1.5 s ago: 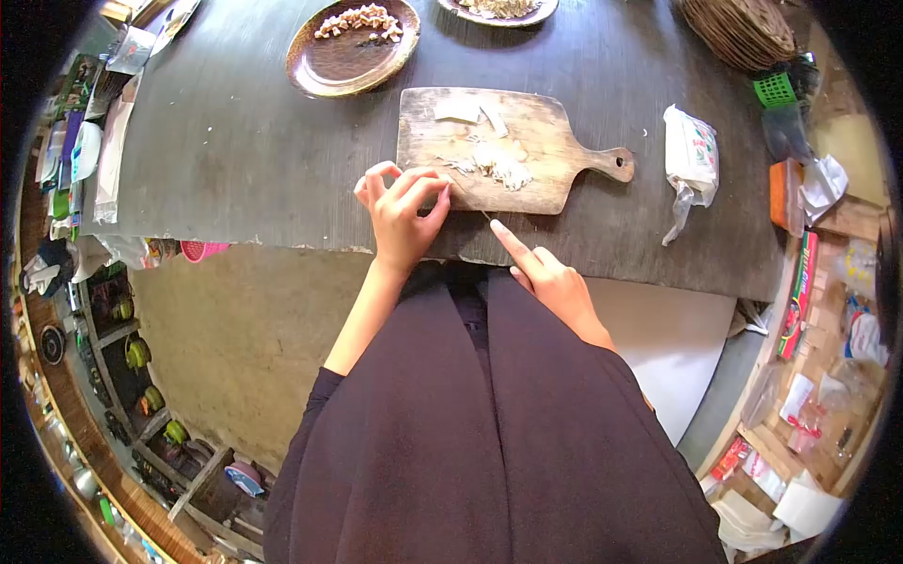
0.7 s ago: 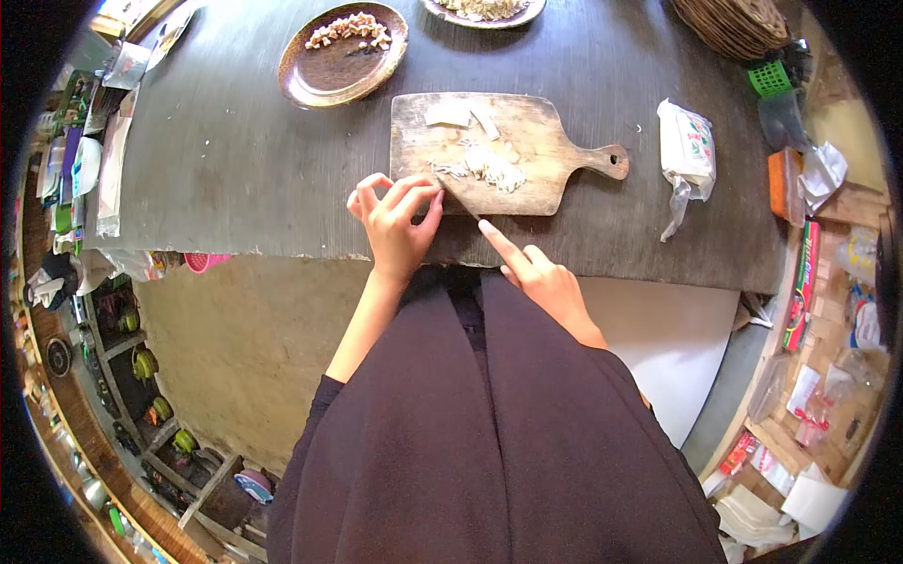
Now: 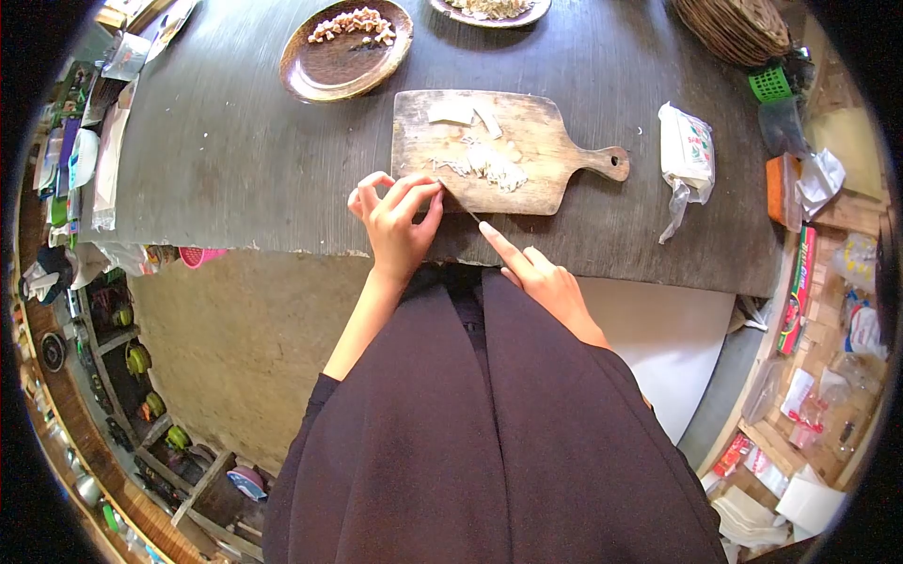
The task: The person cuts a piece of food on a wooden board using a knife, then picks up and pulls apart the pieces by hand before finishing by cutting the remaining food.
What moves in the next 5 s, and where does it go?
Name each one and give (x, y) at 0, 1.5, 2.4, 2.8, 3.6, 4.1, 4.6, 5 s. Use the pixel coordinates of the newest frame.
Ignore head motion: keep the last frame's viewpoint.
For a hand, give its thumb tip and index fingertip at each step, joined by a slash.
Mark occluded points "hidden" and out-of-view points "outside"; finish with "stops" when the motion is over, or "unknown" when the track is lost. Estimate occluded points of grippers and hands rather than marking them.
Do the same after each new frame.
right hand: (502, 275)/(487, 226) (506, 268)/(491, 219) (514, 270)/(496, 223) (525, 283)/(508, 237) (503, 280)/(488, 231) (500, 269)/(478, 219) (506, 279)/(490, 229) (498, 271)/(479, 223)

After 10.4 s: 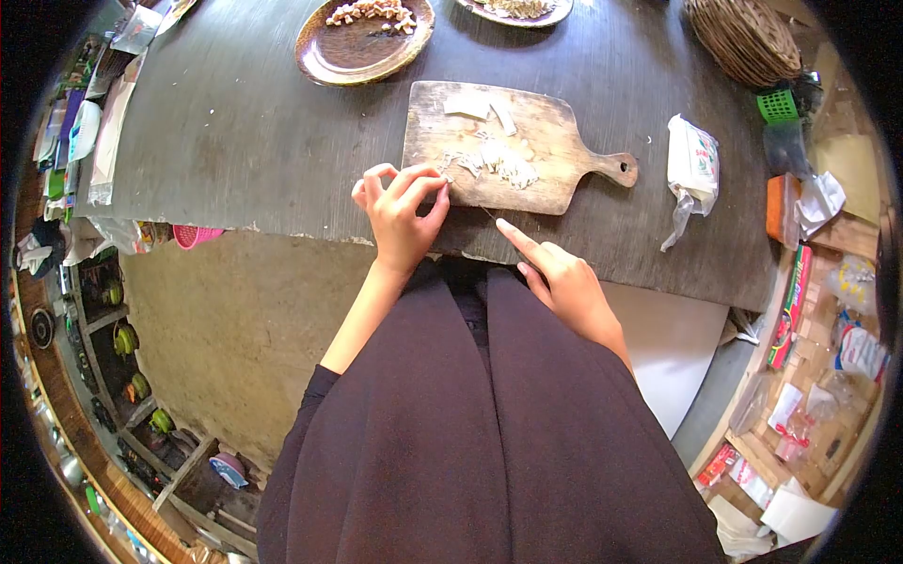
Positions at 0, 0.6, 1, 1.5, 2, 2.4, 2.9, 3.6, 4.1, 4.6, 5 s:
kitchen knife: (487, 213) (483, 208) (490, 215) (487, 214) (479, 209) (486, 218) (484, 208) (473, 204) (490, 205) (483, 213) (499, 193)

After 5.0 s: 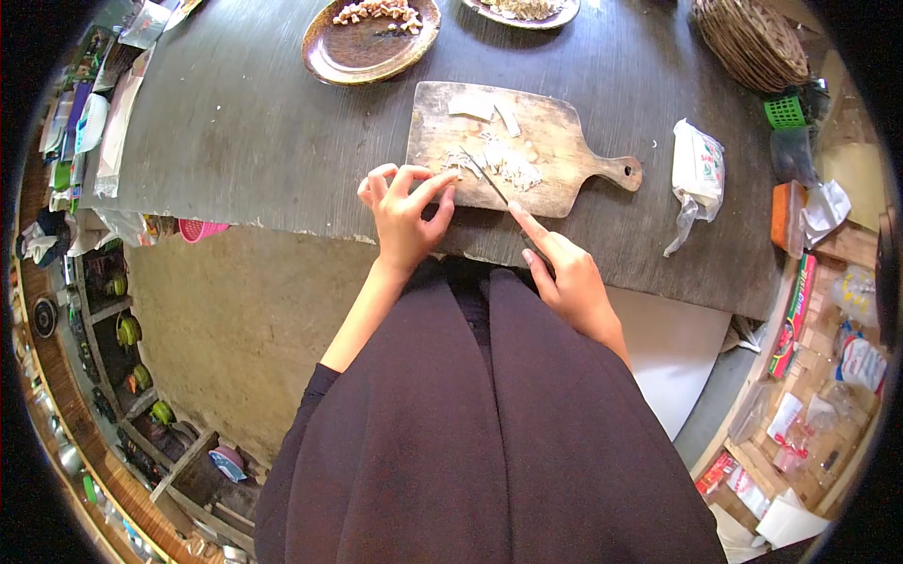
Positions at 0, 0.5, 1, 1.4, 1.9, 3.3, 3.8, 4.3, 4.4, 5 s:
kitchen knife: (501, 195) (480, 194) (570, 178) (569, 150) (570, 145) stops
thin pale food strip: hidden hidden hidden hidden hidden (564, 172) (545, 183) (534, 192) stops
left hand: (445, 191)/(449, 180) (428, 180)/(429, 178) (475, 147)/(480, 132) (497, 123)/(513, 110) (502, 113)/(505, 108) (540, 181)/(565, 174) (530, 189)/(541, 179) (522, 198)/(525, 192) stops
right hand: (524, 257)/(513, 206) (507, 252)/(496, 203) (586, 232)/(591, 180) (585, 202)/(599, 153) (586, 185)/(608, 139) (570, 165)/(572, 162) (549, 178)/(549, 174) (543, 190)/(543, 185) (544, 189)/(544, 185) (547, 198)/(550, 191)

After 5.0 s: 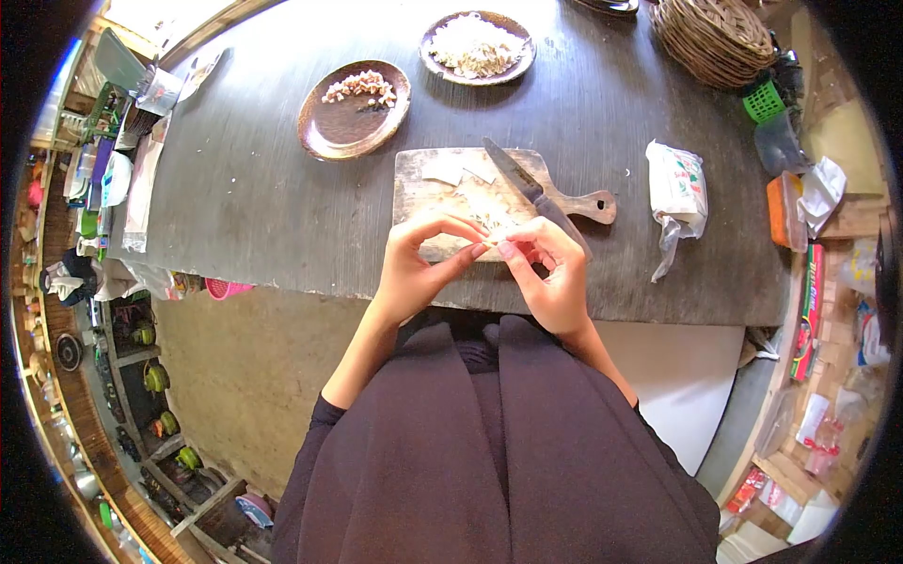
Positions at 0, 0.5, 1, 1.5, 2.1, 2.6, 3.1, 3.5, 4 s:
thin pale food strip: (492, 244) (491, 265) (487, 276) (484, 261) (492, 253) (493, 246) (465, 241) (426, 243) (437, 232)
left hand: (481, 251)/(479, 243) (478, 272)/(477, 258) (477, 282)/(473, 267) (471, 271)/(472, 255) (481, 261)/(483, 244) (483, 251)/(485, 233) (453, 248)/(448, 237) (407, 248)/(401, 240) (421, 264)/(430, 238)
right hand: (501, 246)/(502, 240) (496, 268)/(498, 257) (495, 280)/(496, 269) (489, 267)/(490, 255) (499, 261)/(500, 249) (500, 243)/(502, 234) (469, 238)/(471, 230) (450, 246)/(455, 241) (441, 237)/(449, 230)

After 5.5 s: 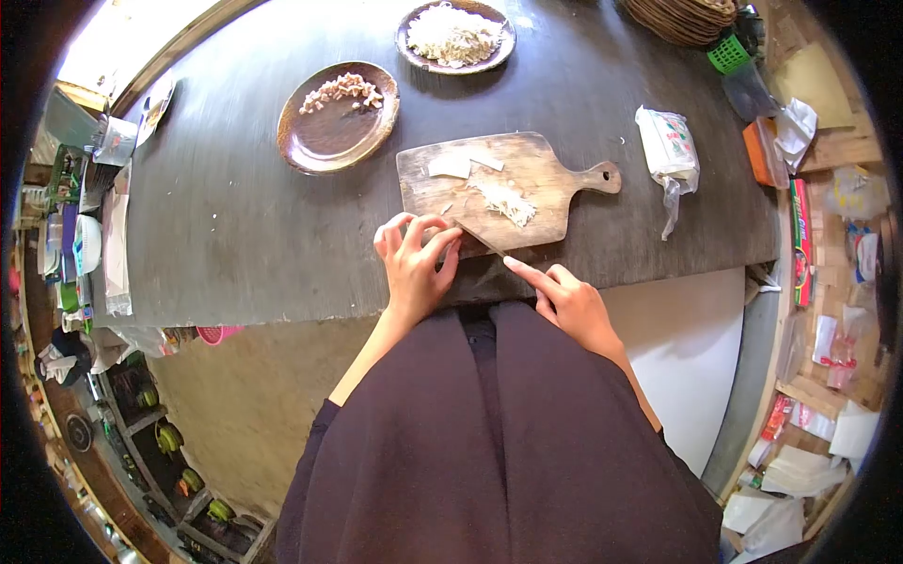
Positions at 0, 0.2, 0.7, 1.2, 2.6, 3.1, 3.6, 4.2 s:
right hand: (539, 297)/(511, 257) (540, 297)/(517, 254) (533, 306)/(511, 261) (533, 311)/(507, 266) (525, 307)/(500, 265) (522, 301)/(496, 263) stops

